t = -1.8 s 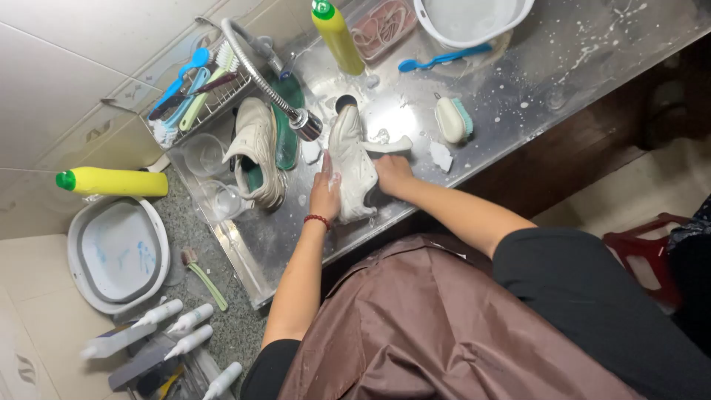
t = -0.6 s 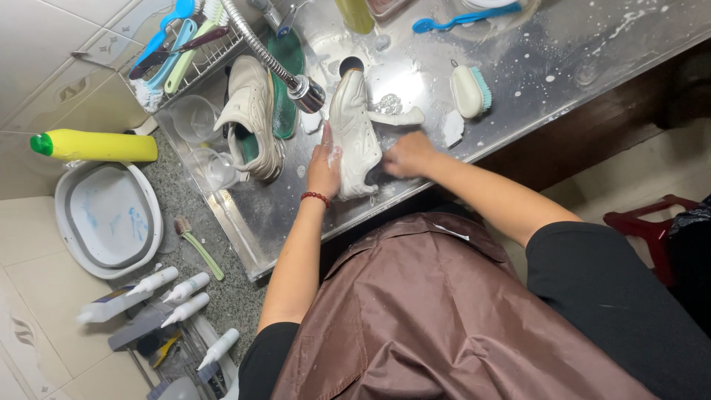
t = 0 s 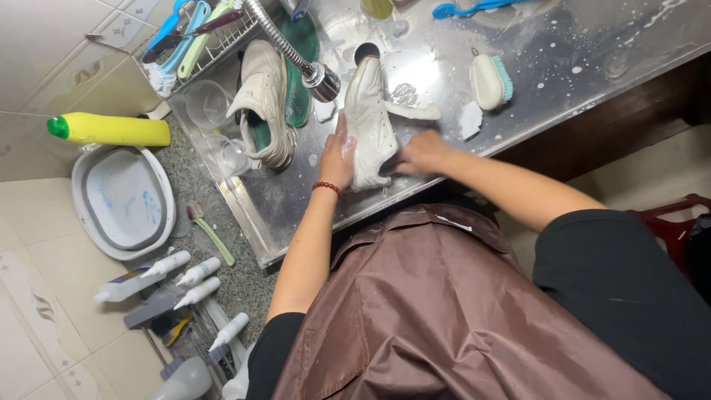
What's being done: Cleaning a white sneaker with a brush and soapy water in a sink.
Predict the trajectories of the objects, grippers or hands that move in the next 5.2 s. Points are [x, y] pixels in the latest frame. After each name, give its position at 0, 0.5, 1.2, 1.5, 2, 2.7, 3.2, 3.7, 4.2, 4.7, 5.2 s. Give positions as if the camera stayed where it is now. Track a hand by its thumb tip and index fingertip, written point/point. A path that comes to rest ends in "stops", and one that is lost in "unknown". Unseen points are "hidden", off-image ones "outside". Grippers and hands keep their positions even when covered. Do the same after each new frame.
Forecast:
white sneaker: [370, 124] [370, 126] [365, 127] [364, 128] [367, 127] [371, 128] [371, 120] [369, 114] [362, 139] [353, 133] [370, 143]
red and blue scrub brush: hidden hidden [400, 150] [401, 145] [400, 127] [397, 127] [401, 126] [404, 124] [408, 123] [424, 157] [380, 186]
left hand: [352, 140]/[341, 112] [353, 143]/[340, 112] [350, 143]/[336, 113] [347, 143]/[334, 114] [351, 142]/[340, 112] [353, 142]/[343, 112] [355, 135]/[343, 104] [352, 130]/[338, 101] [337, 139]/[325, 116] [365, 159]/[334, 135] [351, 176]/[356, 168]
right hand: [399, 173]/[408, 161] [396, 178]/[407, 169] [410, 151]/[400, 145] [412, 144]/[403, 141] [398, 140]/[398, 138] [396, 129]/[398, 123] [375, 138]/[381, 135] [381, 135]/[389, 127] [413, 126]/[409, 116] [424, 171]/[426, 151] [392, 194]/[386, 179]

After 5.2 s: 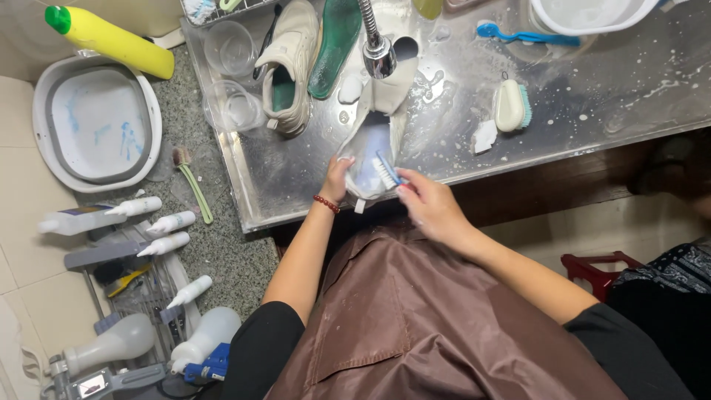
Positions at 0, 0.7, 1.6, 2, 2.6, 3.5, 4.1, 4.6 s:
white sneaker: [375, 131] [380, 133] [381, 134] [389, 145] [396, 145] [408, 161] [410, 156] [407, 154]
red and blue scrub brush: [392, 176] [368, 141] [364, 157] [404, 155] [392, 162] [387, 164] [380, 159] [389, 154]
left hand: [349, 159]/[354, 152] [355, 147]/[370, 141] [356, 146]/[361, 127] [364, 161]/[371, 134] [356, 178]/[344, 138] [351, 150]/[359, 135] [380, 168]/[342, 139] [372, 165]/[347, 137]
right hand: [402, 187]/[398, 170] [364, 154]/[374, 150] [372, 163]/[374, 163] [411, 167]/[406, 151] [414, 170]/[395, 161] [396, 167]/[386, 162] [392, 158]/[397, 153] [395, 163]/[407, 160]

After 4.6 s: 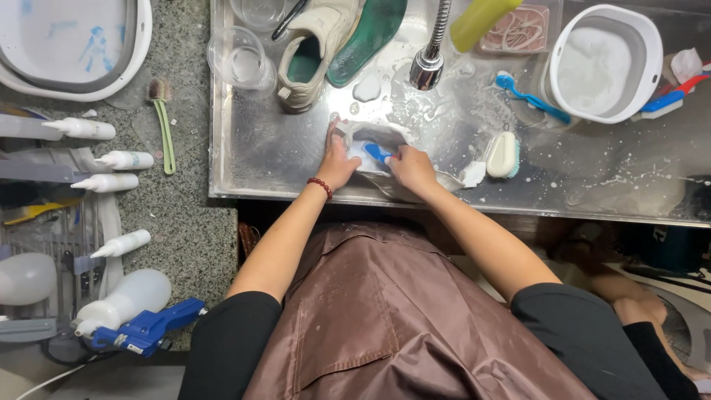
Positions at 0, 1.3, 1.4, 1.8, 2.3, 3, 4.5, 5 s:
white sneaker: [394, 159] [388, 158] [382, 157] [382, 164] [384, 168] [382, 150] [397, 132] [391, 119]
red and blue scrub brush: [379, 153] [362, 154] [358, 157] [358, 143] [358, 133] [429, 140] [452, 125] [452, 125]
long-handled blue brush: [533, 100] [533, 100] [533, 100] [533, 100] [533, 100] [533, 100] [626, 81] [625, 70]
left hand: [359, 158]/[343, 123] [330, 125]/[343, 117] [326, 125]/[343, 118] [333, 131]/[344, 123] [330, 123]/[341, 125] [327, 118]/[334, 113] [362, 131]/[354, 128] [374, 141]/[364, 133]
right hand: [383, 163]/[393, 164] [361, 161]/[365, 172] [355, 166]/[350, 174] [349, 153]/[344, 157] [342, 152]/[347, 142] [431, 149]/[434, 142] [614, 85]/[621, 80] [607, 82]/[618, 69]

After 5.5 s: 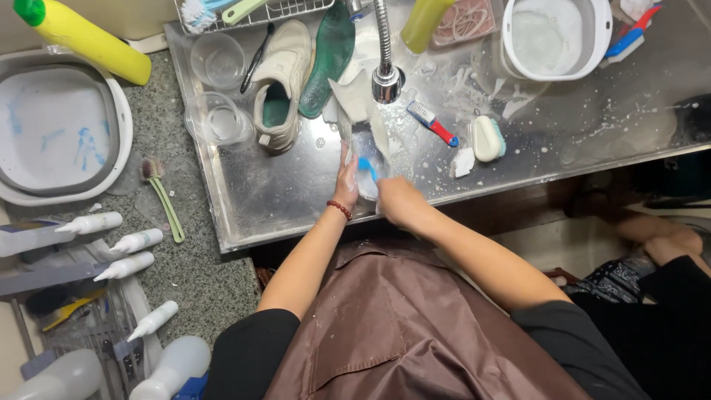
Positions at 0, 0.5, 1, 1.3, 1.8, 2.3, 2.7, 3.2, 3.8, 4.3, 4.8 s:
white sneaker: [362, 139] [359, 142] [361, 145] [358, 145] [359, 141] [366, 131] [363, 155] [336, 173] [327, 180] [326, 176] [332, 179]
long-handled blue brush: [373, 176] [368, 181] [366, 181] [381, 178] [377, 169] [374, 151] [369, 158] [351, 166] [341, 191] [356, 169] [381, 176]
left hand: [353, 156]/[345, 141] [345, 156]/[343, 142] [346, 157]/[344, 143] [354, 162]/[334, 147] [361, 163]/[342, 149] [380, 171]/[363, 145] [328, 148]/[325, 134] [287, 156]/[299, 143] [272, 160]/[282, 148] [271, 165]/[276, 150] [277, 168]/[278, 150]
right hand: [381, 193]/[380, 188] [374, 194]/[373, 191] [369, 192]/[371, 188] [395, 200]/[389, 183] [387, 181]/[387, 169] [384, 166]/[381, 150] [379, 170]/[371, 150] [366, 180]/[351, 164] [362, 201]/[338, 188] [377, 187]/[362, 177] [405, 185]/[377, 178]

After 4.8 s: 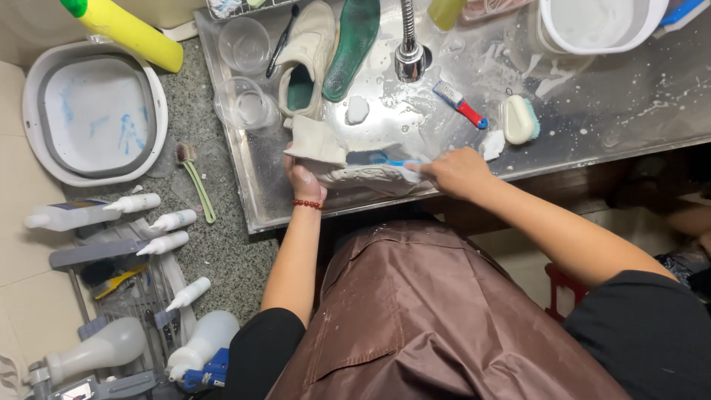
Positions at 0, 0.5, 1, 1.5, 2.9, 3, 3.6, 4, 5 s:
long-handled blue brush: [402, 164] [384, 160] [425, 160] [438, 146] [486, 129] [485, 122] outside outside [456, 136]
long-handled blue brush: hidden hidden hidden hidden hidden hidden [368, 101] [436, 112] [411, 124]
left hand: [301, 155]/[303, 137] [302, 157]/[303, 137] [294, 159]/[297, 142] [305, 164]/[304, 154] outside outside [350, 93]/[344, 91] [421, 104]/[411, 94] [401, 105]/[401, 100]
right hand: [428, 175]/[400, 166] [406, 175]/[388, 165] [450, 168]/[431, 160] [455, 159]/[445, 147] [483, 145]/[477, 137] [484, 137]/[476, 130] outside outside [411, 101]/[401, 106]

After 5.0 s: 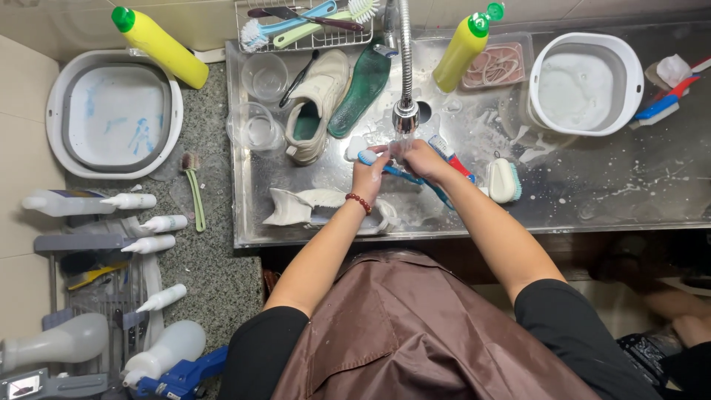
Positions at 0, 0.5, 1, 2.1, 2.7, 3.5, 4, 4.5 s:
long-handled blue brush: [433, 187] [423, 180] [409, 185] [449, 123] outside [272, 7] stops
long-handled blue brush: [394, 171] [380, 173] [382, 177] [394, 173] [400, 173] [348, 165] [375, 162] [409, 155]
left hand: [387, 153]/[388, 148] [369, 157]/[371, 154] [377, 165]/[377, 162] [390, 157]/[393, 152] [385, 153]/[376, 145] [325, 153]/[321, 146] [332, 143]/[338, 141] [397, 128]/[403, 135]
right hand: [396, 150]/[387, 153] [390, 139]/[384, 132] [384, 151]/[375, 129] [481, 102]/[497, 76] outside [345, 99]/[344, 103] [359, 142]/[363, 153] [417, 166]/[417, 167]

